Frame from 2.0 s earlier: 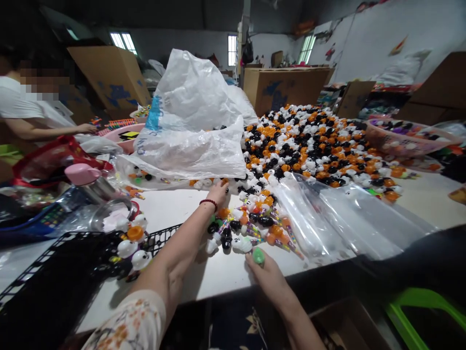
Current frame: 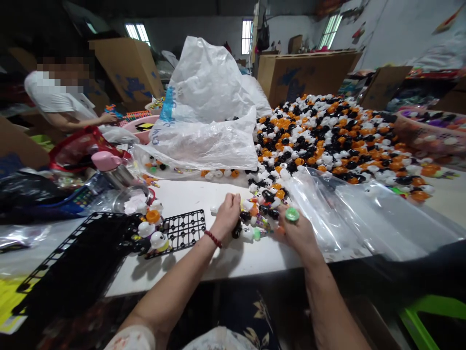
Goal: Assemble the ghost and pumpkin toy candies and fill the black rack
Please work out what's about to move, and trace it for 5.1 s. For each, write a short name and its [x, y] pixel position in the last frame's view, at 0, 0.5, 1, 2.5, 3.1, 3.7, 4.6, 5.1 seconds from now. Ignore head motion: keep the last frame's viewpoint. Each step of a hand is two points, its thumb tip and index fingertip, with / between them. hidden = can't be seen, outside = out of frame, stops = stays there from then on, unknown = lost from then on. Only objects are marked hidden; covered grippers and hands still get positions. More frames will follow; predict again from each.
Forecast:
candy stick with green collar: [292, 215] [280, 262] [265, 251] [246, 257] [248, 256] [248, 256] [247, 264] [247, 256]
left hand: [238, 196]/[238, 205] [225, 176]/[218, 172] [222, 194]/[217, 189] unknown
right hand: [278, 212]/[277, 210] [270, 252]/[265, 254] [252, 249]/[250, 253] [250, 262]/[248, 263] [251, 260]/[253, 270] [249, 261]/[245, 248] [248, 265]/[250, 264] [248, 259]/[252, 249]

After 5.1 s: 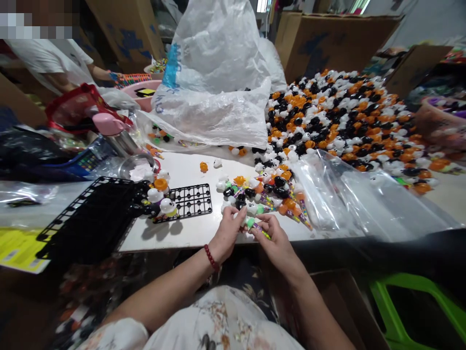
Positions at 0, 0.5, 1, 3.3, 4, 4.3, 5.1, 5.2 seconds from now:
candy stick with green collar: [251, 225] [247, 231] [257, 198] hidden hidden hidden hidden hidden
white ghost head: [241, 220] [239, 226] [249, 194] hidden hidden hidden hidden hidden
orange pumpkin head: [204, 167] [204, 167] [204, 167] hidden hidden [196, 208] [201, 206] [204, 212]
candy stick with white collar: hidden hidden hidden hidden hidden [197, 153] [219, 215] [220, 214]
left hand: [246, 207]/[242, 214] [242, 210]/[242, 225] [221, 206]/[223, 213] unknown
right hand: [253, 227]/[255, 220] [250, 232]/[251, 236] [263, 202]/[261, 200] unknown

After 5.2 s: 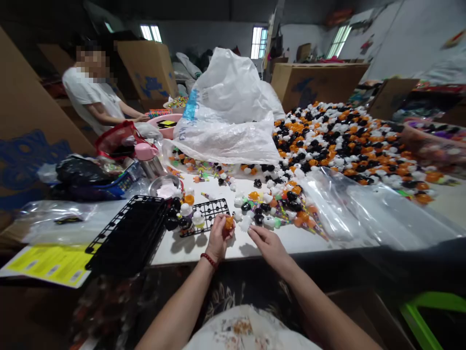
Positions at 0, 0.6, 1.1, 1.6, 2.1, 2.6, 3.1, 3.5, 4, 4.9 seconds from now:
orange pumpkin head: [229, 224] [244, 235] [251, 240] [255, 243] [240, 237] [244, 244] [237, 229] [218, 219] [228, 235] [210, 216]
candy stick with white collar: [245, 225] [257, 241] [260, 244] [258, 249] [246, 245] [248, 252] [240, 240] [221, 226] [232, 243] [213, 224]
left hand: [227, 217]/[229, 218] [243, 233]/[241, 228] [250, 237]/[247, 233] [254, 239]/[252, 239] [239, 230]/[239, 234] [241, 235]/[240, 242] [217, 233]/[217, 230] [202, 222]/[203, 208] [207, 233]/[211, 222] [203, 231]/[209, 214]
right hand: [249, 230]/[245, 231] [263, 245]/[258, 245] [266, 248]/[261, 249] [261, 248]/[260, 255] [250, 248]/[247, 254] [248, 251]/[255, 263] [240, 247]/[241, 253] [223, 230]/[219, 230] [235, 247]/[230, 247] [211, 227]/[206, 225]

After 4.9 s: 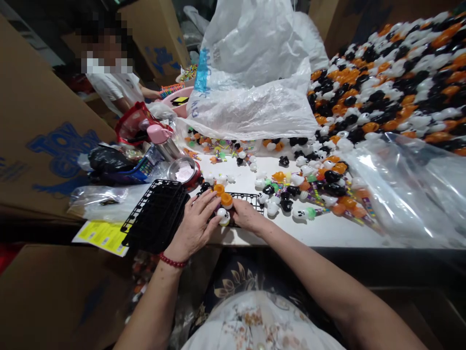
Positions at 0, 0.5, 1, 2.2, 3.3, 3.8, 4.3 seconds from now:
white ghost candy with green collar: [300, 213] [300, 213] [300, 213] [248, 188] hidden hidden hidden
black-headed toy candy: [286, 204] [286, 204] [286, 204] [286, 204] hidden [268, 182] [283, 174]
left hand: [218, 217]/[224, 199] [209, 215]/[212, 197] [221, 217]/[226, 196] [230, 211]/[234, 193] [235, 204]/[236, 185] [236, 204]/[238, 192] [229, 203]/[232, 191]
right hand: [228, 211]/[224, 208] [229, 211]/[226, 209] [230, 212]/[226, 211] [240, 201]/[239, 201] [275, 196]/[266, 193] [277, 188]/[270, 183] [280, 189]/[283, 196]

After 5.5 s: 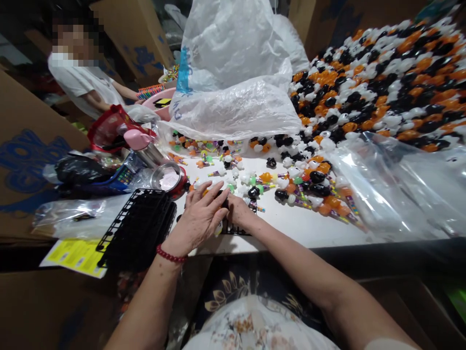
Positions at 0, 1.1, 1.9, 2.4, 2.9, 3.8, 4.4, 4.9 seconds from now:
white ghost toy candy: hidden hidden hidden hidden hidden hidden [247, 185] [254, 202]
left hand: [223, 209]/[228, 191] [217, 205]/[222, 195] [217, 203]/[219, 188] [218, 203]/[220, 188] [218, 202]/[220, 187] [233, 184]/[233, 186] [231, 185]/[234, 186] [216, 233]/[221, 216]
right hand: [221, 208]/[218, 206] [230, 195]/[227, 191] [226, 198]/[225, 196] [227, 194]/[227, 190] [230, 197]/[224, 191] [226, 197]/[226, 196] [246, 195]/[241, 191] [249, 213]/[248, 212]

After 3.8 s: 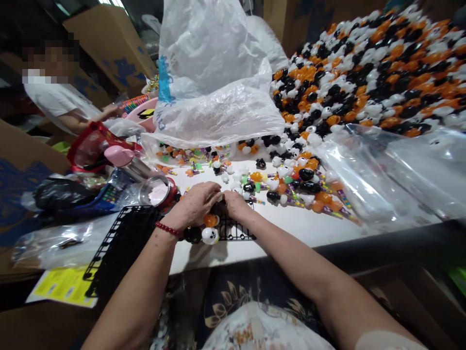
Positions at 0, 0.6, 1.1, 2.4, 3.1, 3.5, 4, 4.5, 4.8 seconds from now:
white ghost toy candy: hidden [238, 190] [246, 207] [230, 221] hidden hidden hidden hidden hidden
white ghost toy candy: hidden hidden hidden [286, 209] [285, 213] [235, 218] hidden hidden hidden
white ghost candy with orange collar: hidden hidden hidden hidden hidden hidden [280, 218] [275, 216] [263, 228]
left hand: [221, 193]/[222, 194] [218, 194]/[222, 195] [206, 248]/[209, 230] [223, 242]/[226, 222] [233, 236]/[238, 222] [229, 242]/[240, 227] [231, 229]/[235, 212] [228, 230]/[232, 221] [226, 233]/[231, 223]
right hand: [219, 204]/[219, 203] [238, 201]/[232, 196] [242, 219]/[242, 218] [233, 233]/[231, 232] [286, 205]/[281, 204] [238, 210]/[233, 207] [231, 217]/[224, 221] [302, 212]/[301, 209] [278, 213]/[275, 214]

